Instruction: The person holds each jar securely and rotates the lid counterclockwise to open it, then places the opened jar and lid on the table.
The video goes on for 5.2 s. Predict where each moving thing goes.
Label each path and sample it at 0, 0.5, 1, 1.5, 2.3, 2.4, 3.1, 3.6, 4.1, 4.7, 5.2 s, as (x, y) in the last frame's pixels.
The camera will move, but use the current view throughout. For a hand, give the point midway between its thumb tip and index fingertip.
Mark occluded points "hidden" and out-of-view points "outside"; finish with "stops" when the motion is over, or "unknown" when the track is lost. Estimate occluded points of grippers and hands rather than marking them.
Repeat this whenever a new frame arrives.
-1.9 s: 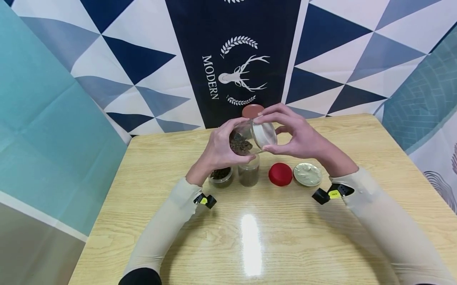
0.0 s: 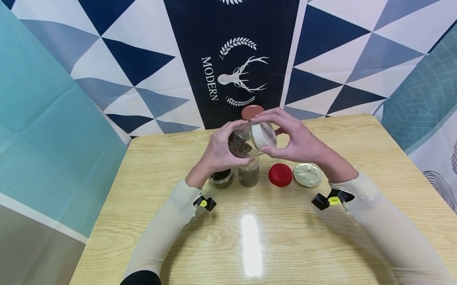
right hand: (265, 135) (265, 126) (263, 130) (264, 137) (264, 129) (265, 129) (266, 140) (266, 124) (263, 133) (265, 144) (271, 143)

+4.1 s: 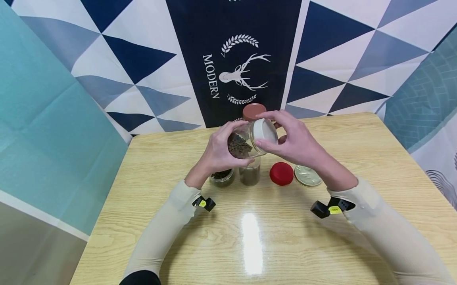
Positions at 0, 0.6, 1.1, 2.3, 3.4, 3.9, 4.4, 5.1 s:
white jar lid: (266, 133) (266, 137) (272, 136) (312, 144) (311, 147) stops
right hand: (265, 131) (267, 143) (273, 141) (311, 149) stops

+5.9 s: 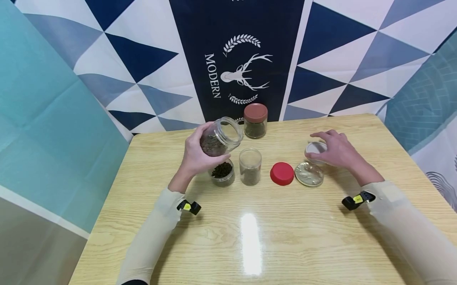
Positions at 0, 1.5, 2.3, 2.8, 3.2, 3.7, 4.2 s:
clear glass jar with dried leaves: (221, 138) (185, 141) (183, 145) (187, 151) (191, 155) (196, 161) (195, 163)
left hand: (229, 139) (195, 143) (193, 144) (197, 149) (201, 155) (206, 161) (205, 164)

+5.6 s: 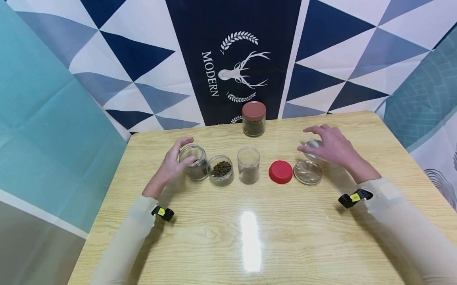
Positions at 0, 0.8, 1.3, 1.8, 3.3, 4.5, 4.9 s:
left hand: (201, 147) (203, 138) (207, 144) (206, 146) (211, 149) stops
right hand: (309, 140) (304, 130) (297, 136) (283, 133) (250, 109) (247, 118) (250, 120)

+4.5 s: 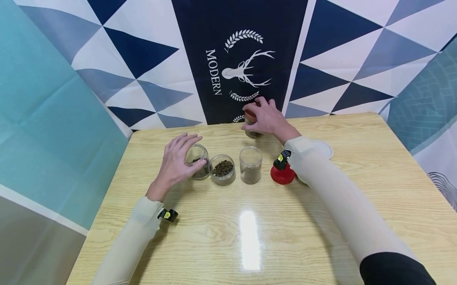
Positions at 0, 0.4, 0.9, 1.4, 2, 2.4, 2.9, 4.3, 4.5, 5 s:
jar with reddish-brown lid: (253, 122) (254, 126) (255, 130) (255, 131) (256, 128) (256, 119) (259, 112) (260, 102) (260, 104) (261, 107)
right hand: (250, 118) (253, 119) (254, 125) (254, 125) (255, 122) (256, 111) (260, 103) (269, 88) (271, 89) (272, 93)

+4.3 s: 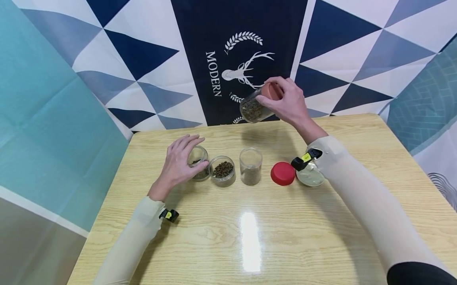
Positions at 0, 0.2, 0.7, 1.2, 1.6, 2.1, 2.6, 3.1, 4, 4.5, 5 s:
jar with reddish-brown lid: (260, 104) (260, 105) (261, 108) (260, 118) (264, 128) (264, 135) (264, 137) (262, 139) (255, 143) (253, 146) (253, 147)
left hand: (213, 150) (213, 150) (214, 150) (215, 150) (217, 151) (216, 149) (220, 141) (224, 137) (252, 141) (260, 146) (263, 148)
right hand: (269, 89) (271, 90) (272, 94) (271, 105) (276, 114) (277, 124) (276, 126) (275, 127) (267, 132) (265, 136) (263, 138)

